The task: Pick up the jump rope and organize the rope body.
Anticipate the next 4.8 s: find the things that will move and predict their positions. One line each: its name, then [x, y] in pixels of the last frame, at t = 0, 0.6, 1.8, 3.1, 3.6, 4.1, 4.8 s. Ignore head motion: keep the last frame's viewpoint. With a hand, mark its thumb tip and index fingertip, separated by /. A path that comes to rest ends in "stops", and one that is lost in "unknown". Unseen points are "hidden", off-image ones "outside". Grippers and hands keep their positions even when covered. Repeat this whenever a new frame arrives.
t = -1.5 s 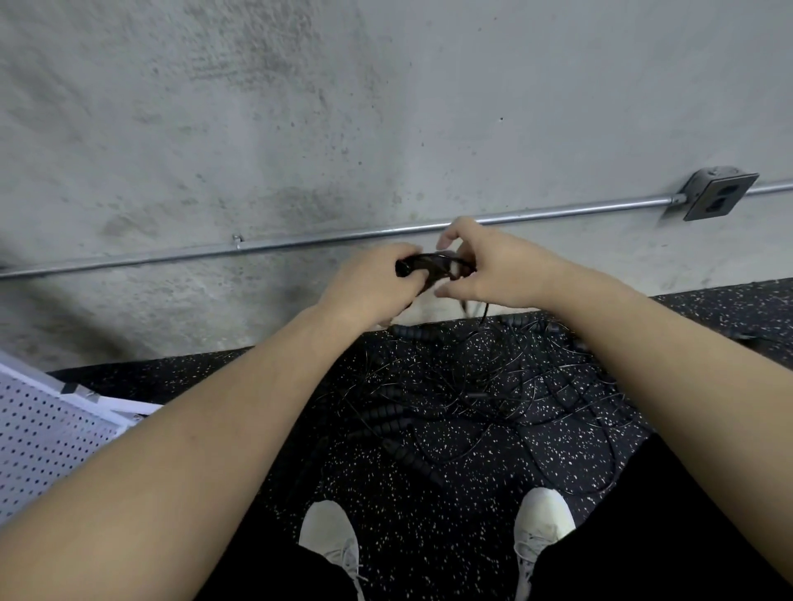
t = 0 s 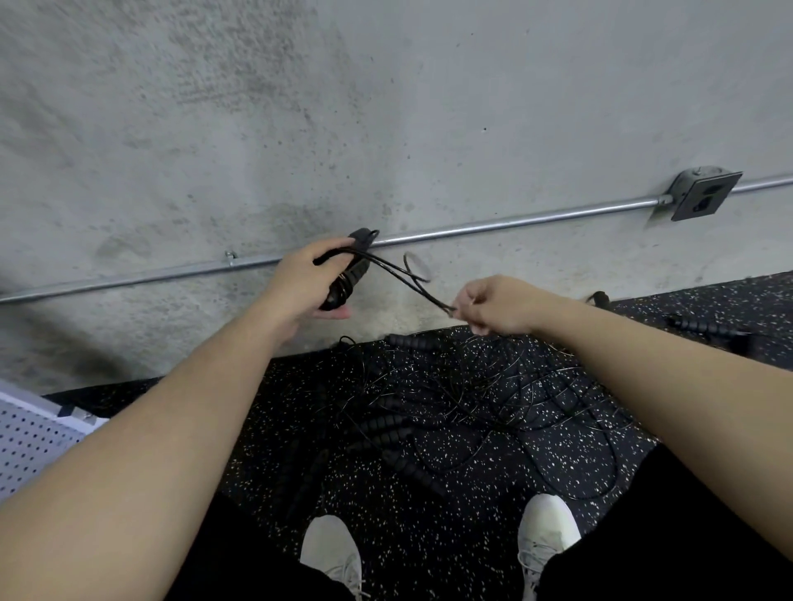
black jump rope with foam handles: [349, 270] [377, 262] [415, 247] [436, 325] [405, 276] [387, 265] [393, 274]
left hand: [352, 254]/[361, 240] [381, 258]/[388, 242] [405, 227]/[400, 245] [438, 325]/[428, 288] [405, 262]/[422, 247] [384, 243]/[395, 230] [390, 258]/[407, 257]
right hand: [455, 313]/[457, 322] [415, 252]/[425, 242] [421, 250]/[447, 285] [430, 278]/[449, 277] [441, 288]/[437, 274] [464, 255]/[456, 261] [414, 280]/[423, 271]

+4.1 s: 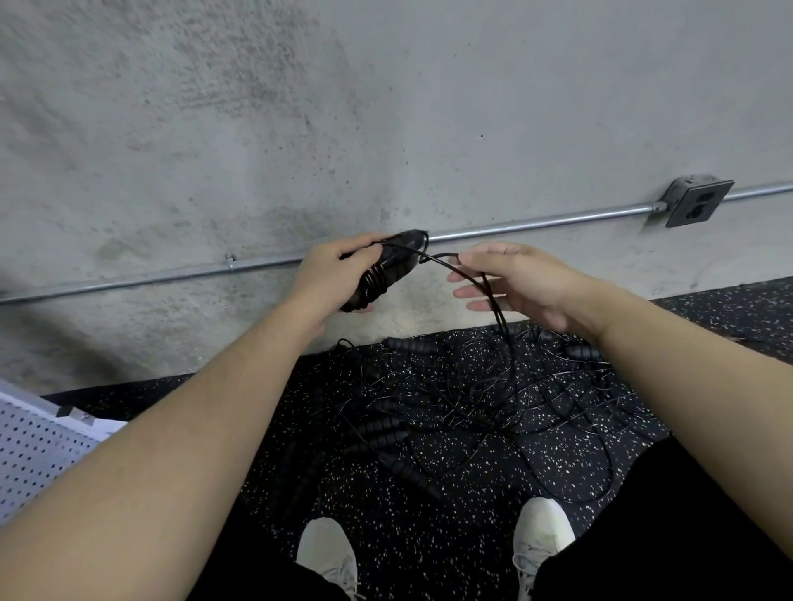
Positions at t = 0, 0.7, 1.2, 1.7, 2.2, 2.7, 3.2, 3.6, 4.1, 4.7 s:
black jump rope with foam handles: [384, 269] [391, 277] [393, 262] [392, 246] [409, 245] [412, 254] [401, 248] [399, 249] [458, 340] [423, 304]
left hand: [381, 247]/[392, 234] [388, 262]/[404, 261] [392, 246]/[405, 245] [379, 224]/[385, 228] [391, 229]/[417, 240] [416, 242]/[409, 260] [394, 225]/[398, 251] [392, 222]/[412, 250] [454, 353]/[445, 334] [433, 306]/[405, 301]
right hand: [460, 259]/[452, 265] [411, 283]/[419, 275] [408, 251]/[397, 291] [412, 252]/[413, 281] [424, 244]/[453, 277] [428, 267]/[415, 239] [416, 255]/[412, 250] [455, 280]/[463, 304] [460, 319]/[467, 321] [440, 306]/[437, 289]

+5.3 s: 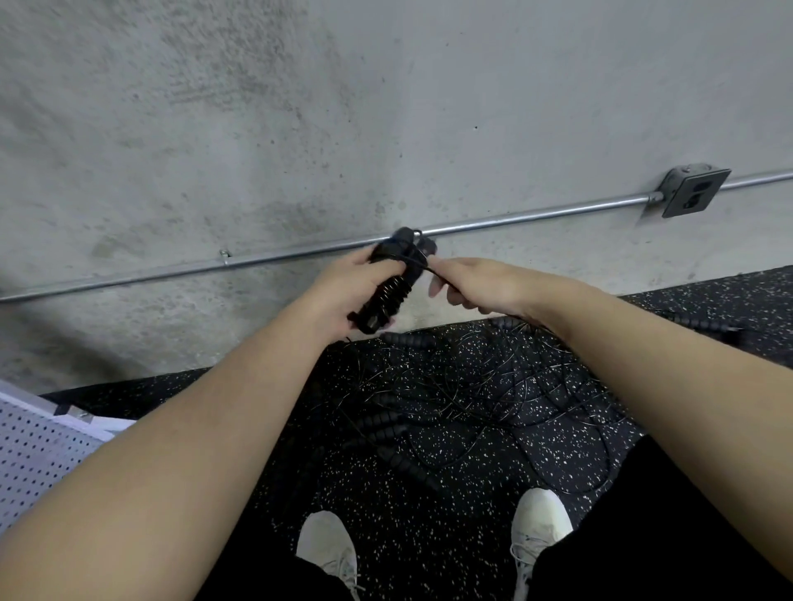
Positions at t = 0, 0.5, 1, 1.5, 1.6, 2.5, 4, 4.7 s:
black jump rope with foam handles: [392, 281] [377, 268] [366, 240] [380, 240] [379, 241] [433, 325] [376, 256] [438, 324]
left hand: [404, 267]/[402, 249] [383, 250]/[369, 216] [354, 216]/[381, 213] [373, 218]/[404, 240] [373, 219]/[403, 241] [439, 326]/[445, 288] [374, 219]/[401, 245] [448, 334]/[440, 297]
right hand: [428, 258]/[430, 294] [433, 237]/[415, 233] [418, 233]/[442, 258] [439, 248]/[459, 268] [451, 254]/[453, 267] [436, 285]/[443, 296] [458, 265]/[484, 296] [441, 290]/[461, 290]

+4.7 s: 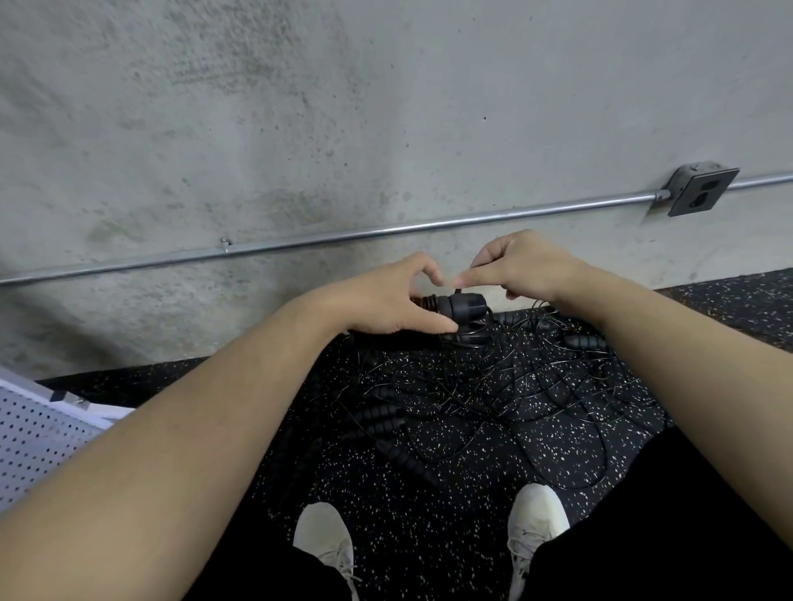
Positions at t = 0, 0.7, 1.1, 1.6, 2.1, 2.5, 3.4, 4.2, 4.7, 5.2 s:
black jump rope with foam handles: [444, 317] [419, 301] [412, 281] [415, 272] [421, 268] [435, 260] [422, 274] [437, 285] [431, 277] [444, 269]
left hand: [453, 327]/[446, 289] [430, 263]/[426, 238] [419, 242]/[431, 205] [421, 231]/[434, 205] [402, 214]/[418, 208] [411, 211]/[426, 208] [391, 188]/[381, 230] [421, 238]/[420, 214] [414, 213]/[417, 194] [424, 221]/[427, 200]
right hand: [448, 282]/[468, 283] [432, 240]/[413, 242] [427, 244]/[432, 226] [440, 224]/[437, 202] [424, 226]/[437, 164] [418, 217]/[427, 207] [418, 234]/[410, 219] [427, 219]/[417, 242] [421, 224]/[410, 229] [438, 215]/[434, 212]

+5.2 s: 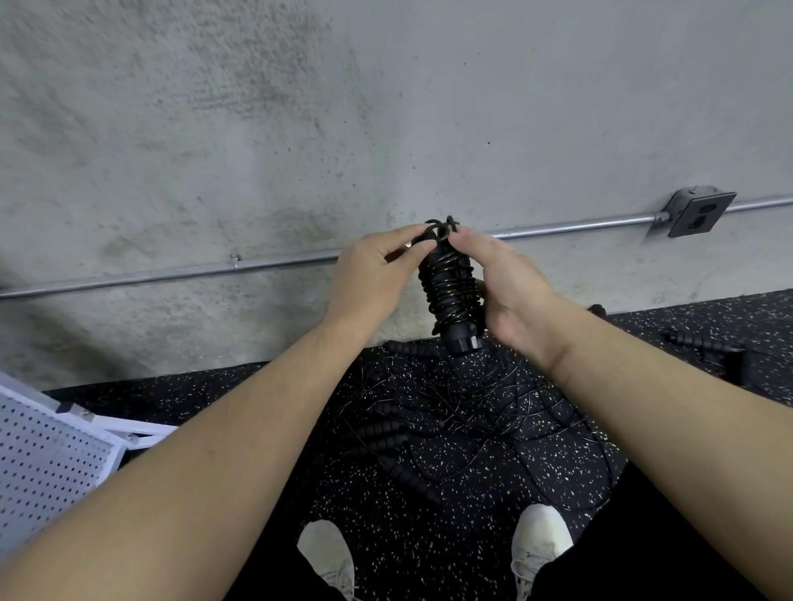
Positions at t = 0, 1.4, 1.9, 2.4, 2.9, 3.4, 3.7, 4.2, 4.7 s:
black jump rope with foam handles: [450, 289] [434, 295] [433, 302] [432, 306] [434, 298] [438, 308] [424, 303] [421, 301] [434, 315]
left hand: [432, 242]/[434, 223] [435, 243]/[439, 226] [433, 259]/[454, 241] [464, 273]/[449, 245] [455, 286]/[464, 248] [484, 297]/[447, 237] [456, 261]/[441, 247] [445, 241]/[441, 239] [481, 287]/[464, 221]
right hand: [445, 237]/[440, 234] [437, 253]/[443, 234] [444, 263]/[449, 250] [449, 255]/[443, 255] [459, 267]/[465, 267] [463, 270]/[476, 257] [464, 266]/[470, 242] [451, 255]/[466, 274] [479, 284]/[503, 294]

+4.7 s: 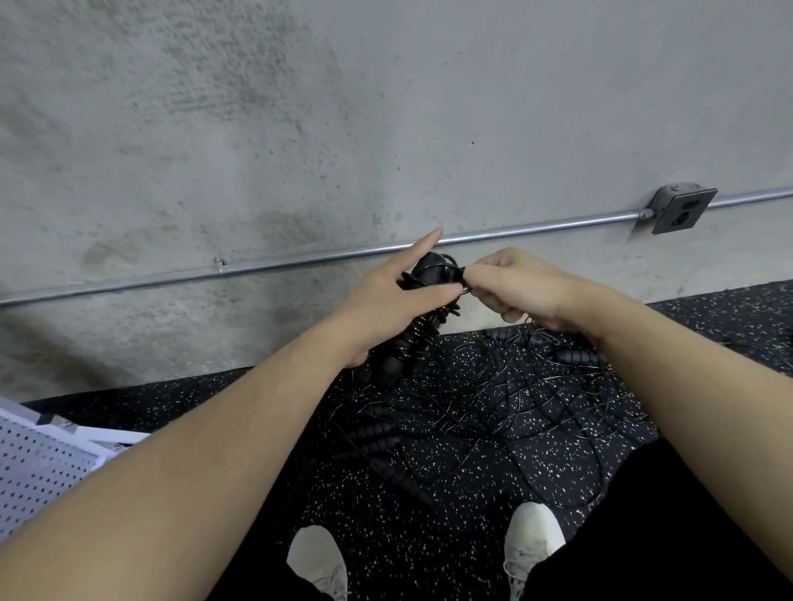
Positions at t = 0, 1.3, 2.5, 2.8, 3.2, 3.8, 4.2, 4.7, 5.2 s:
black jump rope with foam handles: [416, 318] [407, 284] [370, 378] [368, 427] [385, 543] [348, 578] stops
black jump rope with foam handles: [399, 482] [399, 482] [399, 482] [399, 482] [399, 482] [389, 475] [387, 473] [361, 394] [323, 348]
left hand: [464, 288]/[446, 222] [411, 299]/[409, 288] [369, 341]/[378, 344] [369, 400]/[360, 379] [332, 484]/[334, 483] [329, 491]/[338, 489] [347, 476]/[355, 474] [357, 371]/[358, 386] [359, 308]/[348, 297]
right hand: [462, 285]/[487, 295] [434, 273]/[445, 281] [364, 387]/[361, 372] [354, 441]/[376, 422] [367, 547]/[389, 515] [405, 500]/[407, 479] [398, 494]/[405, 486] [360, 407]/[370, 407] [376, 315]/[369, 302]

